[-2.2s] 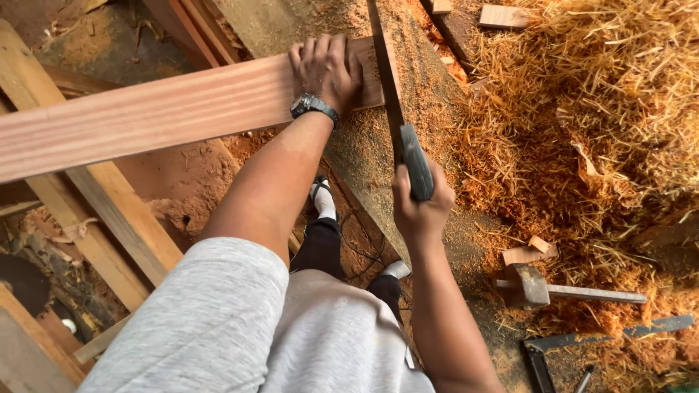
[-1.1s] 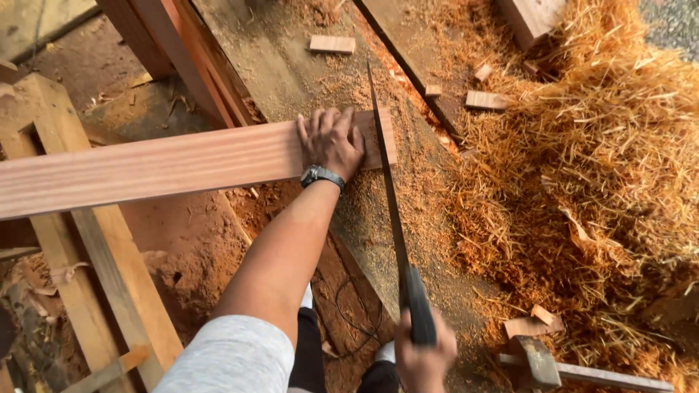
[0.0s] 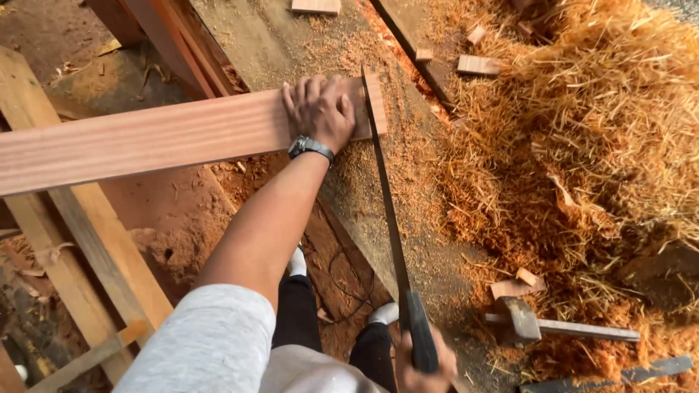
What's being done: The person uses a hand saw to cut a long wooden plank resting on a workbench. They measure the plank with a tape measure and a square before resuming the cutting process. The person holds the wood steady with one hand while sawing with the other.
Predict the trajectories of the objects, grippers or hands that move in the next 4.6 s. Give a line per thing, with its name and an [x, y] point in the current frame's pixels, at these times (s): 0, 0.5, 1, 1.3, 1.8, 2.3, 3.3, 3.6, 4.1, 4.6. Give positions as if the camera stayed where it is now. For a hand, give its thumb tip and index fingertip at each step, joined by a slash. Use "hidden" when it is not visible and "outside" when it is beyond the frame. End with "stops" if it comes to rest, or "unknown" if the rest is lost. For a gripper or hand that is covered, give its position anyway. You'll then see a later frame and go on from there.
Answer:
hand saw with dark handle: [391, 224] [391, 200] [377, 118] [385, 164] [393, 218] [380, 172] [368, 78] [387, 203] [374, 147] [364, 94]
right hand: [403, 325]/[408, 320] [406, 305]/[415, 296] [392, 227]/[395, 227] [400, 265]/[404, 264] [401, 319]/[410, 309] [393, 276]/[396, 273] [379, 180]/[383, 187] [400, 312]/[408, 304] [388, 250]/[392, 249] [376, 185]/[377, 178]

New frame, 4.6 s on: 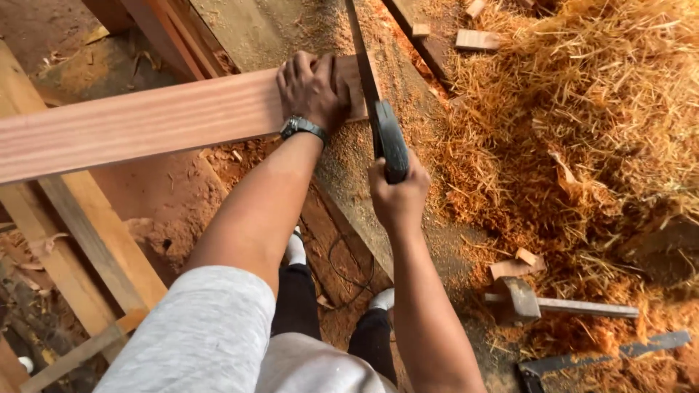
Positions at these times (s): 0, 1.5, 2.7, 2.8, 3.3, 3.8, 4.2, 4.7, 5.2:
hand saw with dark handle: [366, 74] [390, 198] [388, 185] [392, 205] [387, 171] [375, 106] [371, 102] [383, 174] [388, 188]
right hand: [380, 170]/[381, 163] [402, 303]/[411, 289] [400, 291]/[408, 283] [405, 301]/[412, 292] [400, 282]/[407, 275] [390, 217]/[391, 217] [387, 205]/[388, 201] [397, 278]/[405, 267] [400, 291]/[406, 280]

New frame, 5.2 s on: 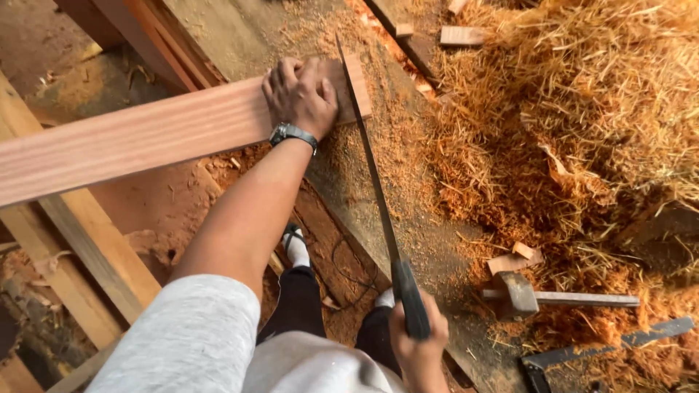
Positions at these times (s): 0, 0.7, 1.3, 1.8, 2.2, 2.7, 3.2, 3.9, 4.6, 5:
hand saw with dark handle: [380, 196] [382, 209] [383, 205] [369, 157] [350, 80] [368, 148] [385, 199] [376, 170] [360, 125] [376, 181]
right hand: [398, 301]/[404, 289] [401, 305]/[408, 291] [401, 303]/[410, 295] [388, 250]/[392, 240] [372, 181]/[376, 183] [390, 243]/[393, 229] [404, 299]/[411, 287] [398, 263]/[402, 258] [385, 222]/[386, 215] [397, 284]/[403, 271]

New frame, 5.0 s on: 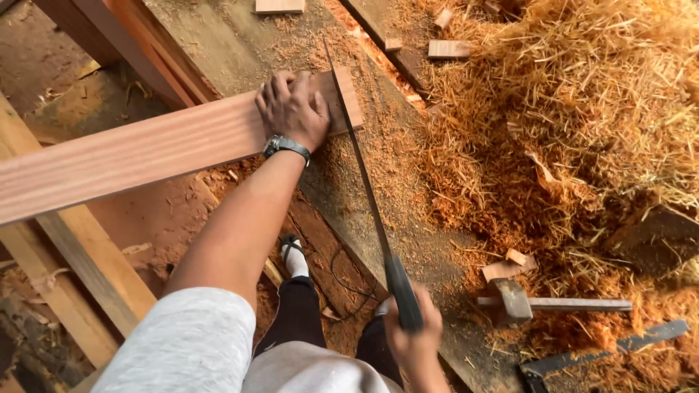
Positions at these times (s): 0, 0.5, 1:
hand saw with dark handle: [369, 193] [344, 98] [348, 101]
right hand: [391, 296]/[397, 282] [366, 213]/[371, 205] [364, 209]/[366, 191]

